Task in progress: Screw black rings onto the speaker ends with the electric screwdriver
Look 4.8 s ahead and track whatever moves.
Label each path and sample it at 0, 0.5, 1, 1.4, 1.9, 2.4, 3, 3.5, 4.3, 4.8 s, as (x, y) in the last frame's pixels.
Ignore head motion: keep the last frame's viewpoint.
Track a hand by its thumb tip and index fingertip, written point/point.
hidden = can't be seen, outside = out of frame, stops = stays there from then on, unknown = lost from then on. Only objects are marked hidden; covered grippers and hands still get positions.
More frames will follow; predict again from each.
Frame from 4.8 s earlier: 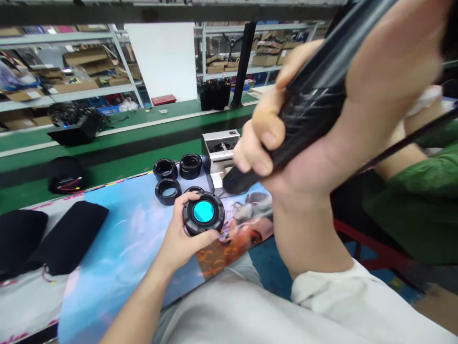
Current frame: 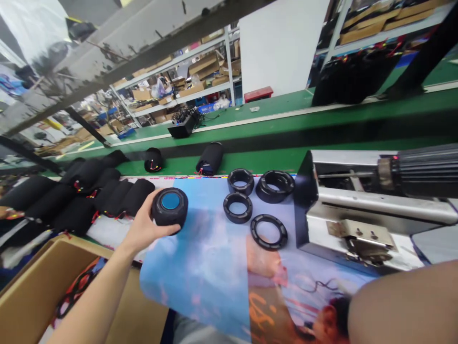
black electric screwdriver: hidden (327, 193) (258, 281) (343, 310) (267, 225) (299, 257) (283, 312) (286, 298) (357, 309) (271, 265)
black speaker with blue end: (170, 207) (202, 250) (208, 275) (195, 284) (206, 276) (209, 271) (193, 252) (191, 252) (229, 262) (229, 261)
black plastic ring: (268, 231) (268, 231) (268, 231) (268, 231) (257, 230) (273, 249) (273, 307) (275, 292) (281, 266) (233, 261)
left hand: (181, 220)/(167, 190) (214, 291)/(204, 220) (226, 327)/(193, 235) (206, 300)/(198, 245) (221, 312)/(209, 239) (221, 305)/(208, 236) (209, 280)/(192, 222) (208, 275)/(185, 216) (249, 299)/(229, 228) (255, 318)/(219, 222)

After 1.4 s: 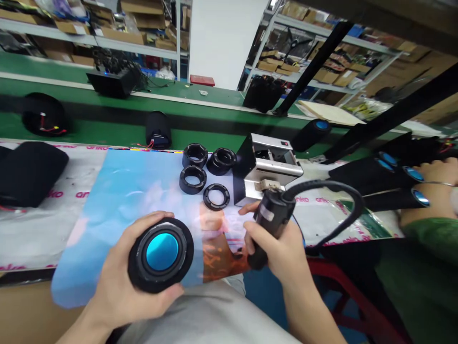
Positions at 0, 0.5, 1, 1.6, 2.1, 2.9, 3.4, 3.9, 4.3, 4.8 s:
black electric screwdriver: (268, 227) (217, 192) (241, 208) (224, 251) (227, 241) (281, 220) (236, 211) (243, 210) (240, 215) (240, 221)
black speaker with blue end: (162, 254) (174, 241) (177, 236) (157, 224) (157, 222) (197, 222) stops
black plastic ring: (216, 196) (208, 198) (224, 208) (217, 251) (220, 240) (236, 213) (201, 220) stops
left hand: (172, 265)/(163, 215) (189, 267)/(177, 206) (190, 261)/(175, 204) (177, 245)/(151, 194) (176, 241)/(145, 186) (215, 245)/(195, 194) (222, 255)/(186, 189) (224, 256)/(189, 190) (224, 258)/(190, 191) (222, 261)/(189, 194)
right hand: (238, 218)/(241, 214) (211, 205)/(221, 181) (223, 227)/(226, 195) (217, 267)/(224, 242) (219, 251)/(222, 229) (235, 239)/(251, 198) (204, 249)/(210, 197) (202, 250)/(217, 200) (196, 252)/(218, 198) (200, 249)/(217, 200)

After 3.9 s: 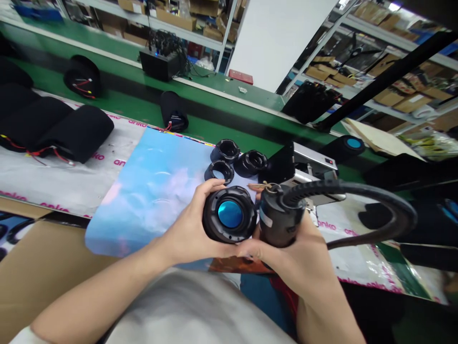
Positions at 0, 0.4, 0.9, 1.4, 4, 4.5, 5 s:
black electric screwdriver: (278, 217) (275, 220) (272, 226) (266, 233) hidden hidden outside
black speaker with blue end: (229, 215) (229, 216) (228, 216) (226, 218) (265, 228) stops
black plastic ring: (230, 214) (230, 215) (229, 215) (227, 217) (261, 227) (261, 227) (258, 227)
left hand: (248, 255)/(224, 182) (248, 256)/(224, 183) (246, 259)/(223, 186) (242, 252)/(228, 184) (272, 246)/(279, 207) (274, 246)/(281, 207) (271, 249)/(276, 208)

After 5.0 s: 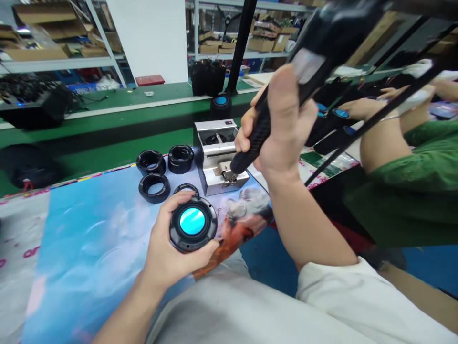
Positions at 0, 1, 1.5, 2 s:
black electric screwdriver: (293, 86) hidden hidden (270, 82)
left hand: (210, 233)/(192, 198) (215, 235)/(181, 190) (220, 232)/(189, 197) (218, 236)/(182, 198)

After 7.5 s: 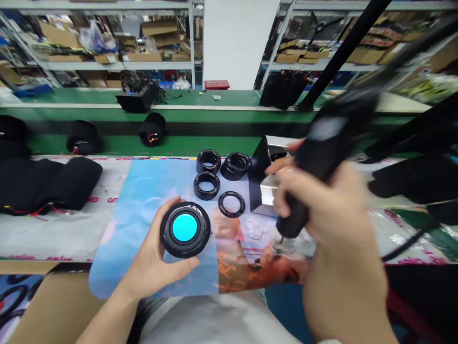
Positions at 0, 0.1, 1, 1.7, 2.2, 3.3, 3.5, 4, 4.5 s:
black electric screwdriver: (315, 162) (263, 204) (225, 223) (230, 226) (262, 212) (224, 211) (223, 211) (220, 232) (212, 204)
black speaker with blue end: (185, 229) (185, 233) (167, 230) (184, 233) (192, 233) (191, 233) (193, 233) (192, 234) (192, 230)
black plastic ring: (231, 204) (231, 204) (219, 226) (224, 232) (219, 219) (192, 231) (194, 232) (191, 234) (191, 230)
left hand: (197, 255)/(175, 199) (198, 261)/(180, 199) (184, 257)/(162, 195) (202, 263)/(182, 201) (210, 260)/(197, 203) (215, 275)/(189, 204) (215, 276)/(191, 206) (213, 271)/(200, 214) (216, 268)/(188, 204)
right hand: (267, 169)/(277, 158) (236, 204)/(247, 189) (232, 242)/(220, 208) (233, 245)/(221, 210) (223, 246)/(234, 198) (202, 249)/(211, 212) (202, 250)/(207, 209) (204, 250)/(206, 216) (201, 251)/(206, 213)

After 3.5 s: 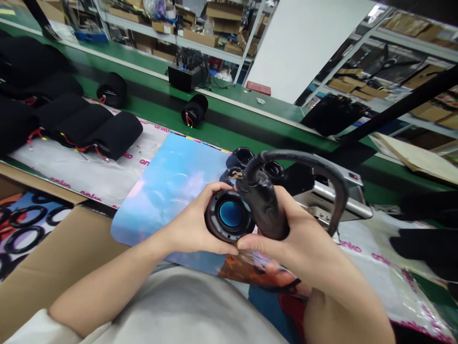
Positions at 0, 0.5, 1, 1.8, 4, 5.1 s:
black electric screwdriver: (265, 205) (257, 223) (257, 195) outside outside hidden
black speaker with blue end: (230, 215) (226, 216) (228, 212) (225, 215) (288, 227) (289, 225)
black plastic ring: (231, 214) (227, 215) (229, 211) (224, 214) (289, 228) (292, 226)
left hand: (245, 259)/(233, 191) (240, 254)/(239, 201) (245, 252)/(228, 188) (240, 235)/(234, 190) (299, 256)/(296, 205) (312, 262)/(300, 207)
right hand: (237, 233)/(243, 199) (237, 233)/(244, 204) (237, 233)/(244, 202) outside outside unknown

